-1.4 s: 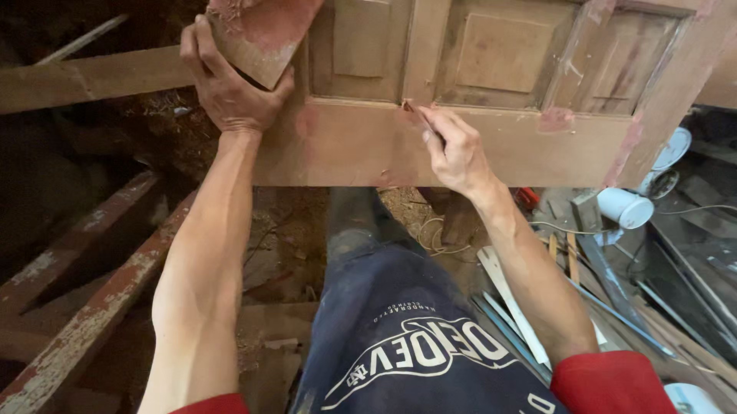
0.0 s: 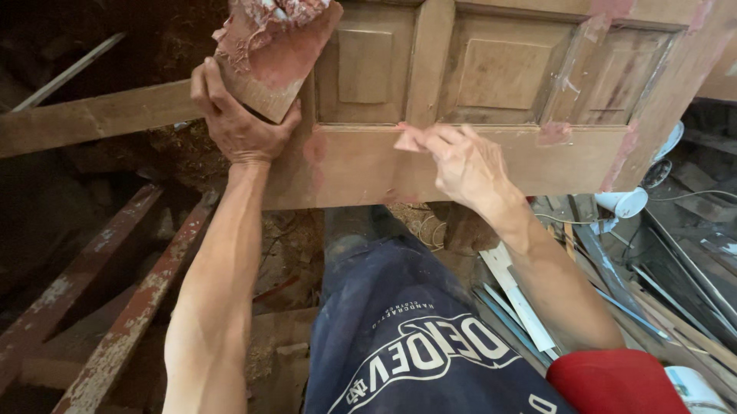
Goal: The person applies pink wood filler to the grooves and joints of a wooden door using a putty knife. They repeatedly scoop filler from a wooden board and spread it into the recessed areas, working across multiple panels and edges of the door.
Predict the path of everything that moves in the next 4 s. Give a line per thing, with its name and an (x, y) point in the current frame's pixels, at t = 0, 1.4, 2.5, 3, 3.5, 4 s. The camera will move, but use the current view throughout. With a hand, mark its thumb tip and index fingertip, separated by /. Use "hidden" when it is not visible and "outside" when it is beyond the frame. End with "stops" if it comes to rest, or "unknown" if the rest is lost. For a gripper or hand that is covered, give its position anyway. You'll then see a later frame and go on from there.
small flat putty knife: (410, 140) (312, 58) (422, 152) (416, 159) (418, 139) (408, 153)
left hand: (291, 100)/(206, 60) (305, 107)/(221, 63) (290, 106)/(215, 60) stops
right hand: (440, 158)/(410, 137) (337, 94)/(322, 62) (417, 174)/(422, 155) (412, 171)/(414, 155) (412, 173)/(416, 149) (398, 171)/(396, 151)

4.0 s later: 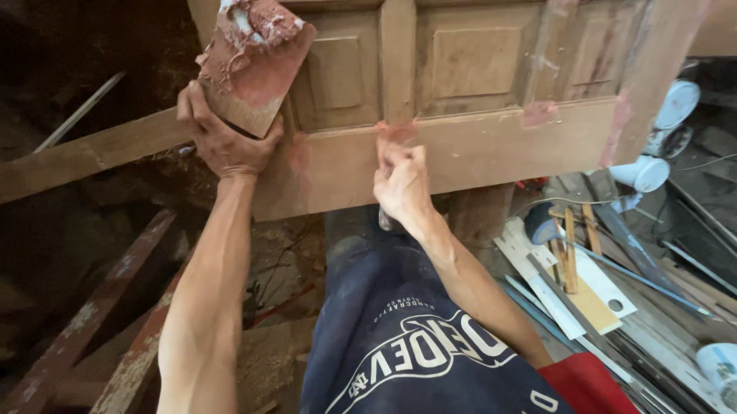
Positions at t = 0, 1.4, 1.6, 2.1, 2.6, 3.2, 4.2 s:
wooden board with pink filler: (256, 64) (228, 94) (220, 91) (223, 90) stops
small flat putty knife: (391, 149) (335, 84) (276, 2) outside outside outside outside
left hand: (275, 117)/(192, 85) (271, 134)/(184, 141) (270, 131)/(183, 140) (267, 129)/(186, 135) stops
right hand: (384, 168)/(379, 150) (352, 109)/(340, 87) (308, 21)/(284, 4) (294, 7)/outside (286, 3)/outside (320, 30)/outside (306, 2)/outside

